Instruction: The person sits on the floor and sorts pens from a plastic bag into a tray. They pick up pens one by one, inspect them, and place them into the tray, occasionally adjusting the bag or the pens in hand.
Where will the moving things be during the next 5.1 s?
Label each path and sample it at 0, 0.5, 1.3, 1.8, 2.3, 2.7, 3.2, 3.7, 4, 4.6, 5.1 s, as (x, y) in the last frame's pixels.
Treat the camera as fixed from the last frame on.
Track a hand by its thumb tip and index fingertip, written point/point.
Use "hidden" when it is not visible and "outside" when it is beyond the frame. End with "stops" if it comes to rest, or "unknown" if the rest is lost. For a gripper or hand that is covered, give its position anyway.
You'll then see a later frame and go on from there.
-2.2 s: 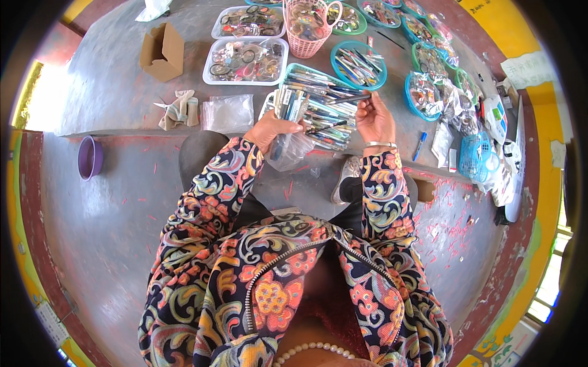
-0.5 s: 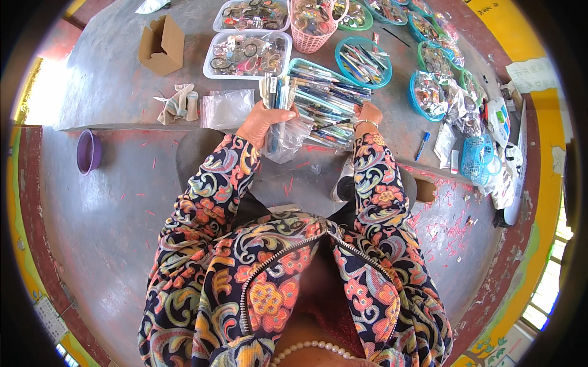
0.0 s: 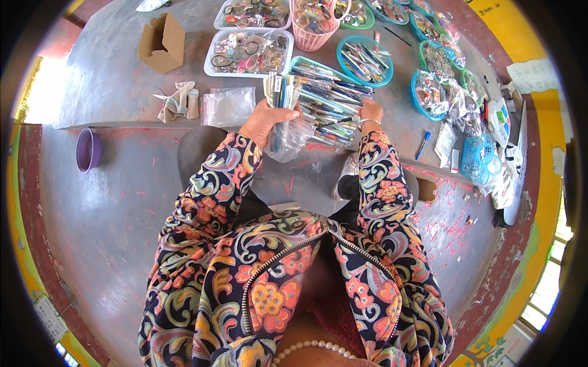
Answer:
clear plastic bag with bunch of pens: (285, 117) (283, 117) (280, 114) (287, 120) (298, 131) (295, 132) (290, 128) (268, 107) (278, 111) (293, 124) (296, 130)
tan and white pen: hidden hidden hidden hidden (316, 117) (322, 113) (356, 95) (343, 95) hidden hidden hidden
left hand: (295, 114)/(297, 106) (293, 111)/(294, 103) (292, 107)/(294, 102) (295, 116)/(300, 108) (310, 131)/(316, 119) (306, 129)/(311, 121) (304, 125)/(307, 118) (279, 97)/(279, 94) (283, 101)/(285, 98) (303, 119)/(308, 113) (305, 123)/(310, 115)
right hand: (365, 104)/(361, 99) (349, 113)/(347, 109) (347, 133)/(348, 134) (334, 126)/(338, 124) (323, 113)/(321, 118) (336, 105)/(331, 104) (379, 98)/(375, 98) (366, 97)/(364, 95) (344, 85)/(341, 84) (313, 92)/(308, 94) (325, 106)/(322, 107)

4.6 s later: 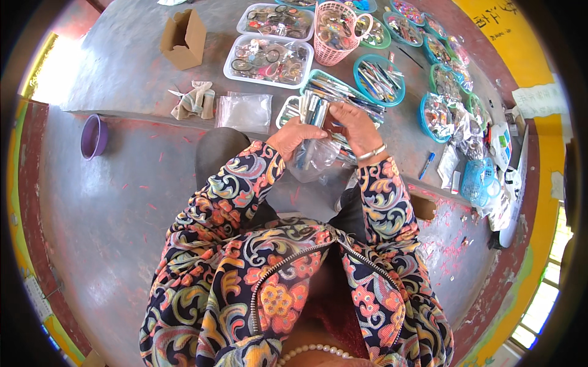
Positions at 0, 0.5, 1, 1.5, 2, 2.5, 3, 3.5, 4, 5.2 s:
clear plastic bag with bunch of pens: (312, 136) (314, 142) (309, 140) (309, 139) (302, 127) (304, 129) (314, 140) (310, 139) (306, 129) (302, 131)
white pen: hidden (332, 123) (342, 127) (361, 116) hidden hidden hidden hidden hidden hidden
cream pen: hidden hidden hidden hidden hidden hidden (325, 124) (356, 115) (364, 94) (328, 91)
left hand: (323, 132)/(327, 127) (324, 136)/(328, 129) (320, 136)/(324, 131) (320, 136)/(324, 130) (311, 121)/(315, 120) (312, 125)/(316, 123) (324, 137)/(328, 134) (322, 137)/(326, 131) (315, 123)/(316, 120) (312, 125)/(314, 122)
right hand: (334, 108)/(328, 108) (343, 122)/(340, 123) (363, 112)/(359, 114) (386, 110)/(377, 111) (375, 109)/(372, 111) (351, 92)/(349, 93) (334, 118)/(329, 118) (387, 110)/(381, 106) (390, 109)/(388, 107) (338, 93)/(338, 90)

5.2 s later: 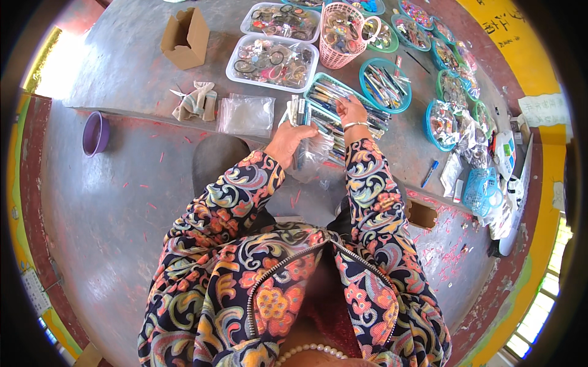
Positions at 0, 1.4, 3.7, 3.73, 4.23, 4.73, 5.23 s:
clear plastic bag with bunch of pens: (304, 138) (311, 148) (309, 144) (309, 144) (295, 126) (291, 123) (298, 127)
orange-brown pen: hidden hidden (357, 116) (355, 116) (336, 113) (340, 98) (336, 99)
left hand: (315, 132)/(317, 129) (324, 140)/(330, 136) (321, 135)/(328, 131) (322, 133)/(327, 129) (309, 116)/(311, 108) (299, 112)/(300, 106) (304, 116)/(309, 113)
right hand: (343, 97)/(343, 94) (396, 111)/(394, 116) (390, 115)/(385, 113) (388, 114)/(384, 113) (377, 115)/(367, 111) (376, 112)/(370, 109) (359, 104)/(355, 103)

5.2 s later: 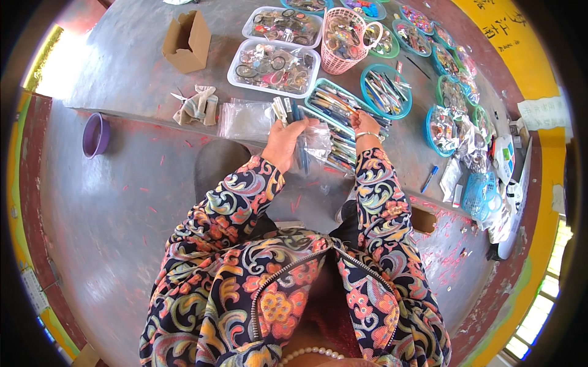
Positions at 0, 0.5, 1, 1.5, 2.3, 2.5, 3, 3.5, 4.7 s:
clear plastic bag with bunch of pens: (301, 133) (309, 143) (316, 155) (312, 155) (309, 150) (309, 149) (309, 149) (315, 156) (306, 147)
navy blue pen: hidden hidden (336, 134) (366, 122) (352, 118) hidden hidden hidden hidden
dark pen: hidden hidden hidden hidden hidden hidden hidden (322, 138) (366, 122)
left hand: (307, 122)/(312, 120) (318, 131)/(319, 125) (330, 149)/(332, 142) (330, 148)/(330, 143) (318, 137)/(318, 133) (318, 137)/(317, 135) (318, 138)/(317, 134) (330, 151)/(335, 140) (318, 133)/(318, 130)
right hand: (361, 110)/(356, 109) (346, 99)/(340, 98) (344, 130)/(343, 130) (395, 125)/(391, 120) (369, 120)/(368, 119) (357, 117)/(354, 115) (352, 118)/(348, 118) (329, 139)/(325, 137) (390, 127)/(389, 127)

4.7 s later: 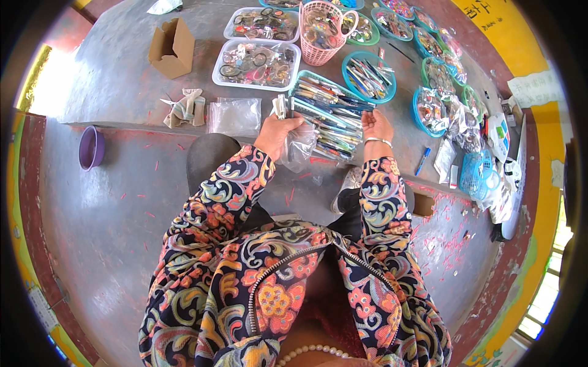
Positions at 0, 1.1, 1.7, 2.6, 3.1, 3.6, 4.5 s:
clear plastic bag with bunch of pens: (292, 135) (299, 137) (297, 140) (299, 142) (302, 145) (306, 151) (301, 138)
black pen: hidden hidden hidden hidden (307, 111) (339, 133) (347, 116)
left hand: (302, 120)/(302, 118) (306, 122)/(308, 120) (305, 128)/(302, 126) (307, 132)/(307, 132) (307, 122)/(307, 119) (321, 141)/(323, 141) (313, 122)/(316, 121)
right hand: (376, 110)/(374, 111) (329, 94)/(331, 90) (318, 110)/(320, 109) (326, 92)/(327, 90) (314, 83)/(307, 96) (359, 122)/(353, 119) (386, 119)/(382, 113)

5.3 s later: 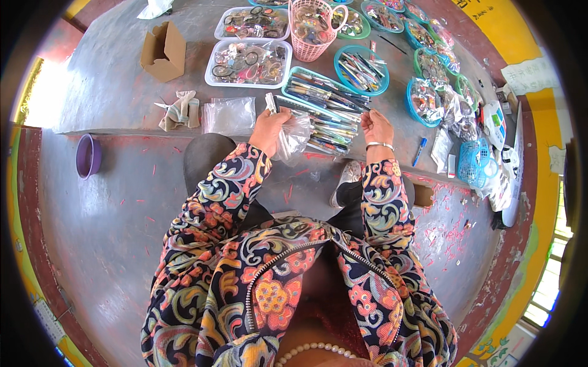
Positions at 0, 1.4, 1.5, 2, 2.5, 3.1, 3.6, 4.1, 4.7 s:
clear plastic bag with bunch of pens: (288, 131) (293, 138) (291, 138) (299, 148) (297, 147) (293, 133) (290, 137) (290, 138) (293, 142)
slim black pen: hidden hidden hidden (312, 121) (338, 113) (331, 105) (344, 114) hidden hidden
left hand: (287, 114)/(289, 111) (293, 122)/(296, 117) (290, 123)/(294, 118) (311, 139)/(320, 129) (309, 134)/(315, 126) (302, 115)/(305, 106) (296, 118)/(297, 116) (295, 120)/(295, 117) (298, 124)/(301, 120)
right hand: (372, 110)/(371, 109) (368, 115)/(363, 115) (363, 115)/(357, 114) (323, 112)/(319, 113) (366, 101)/(360, 99) (363, 102)/(359, 101) (369, 112)/(367, 113) (369, 118)/(363, 119) (360, 122)/(357, 124)

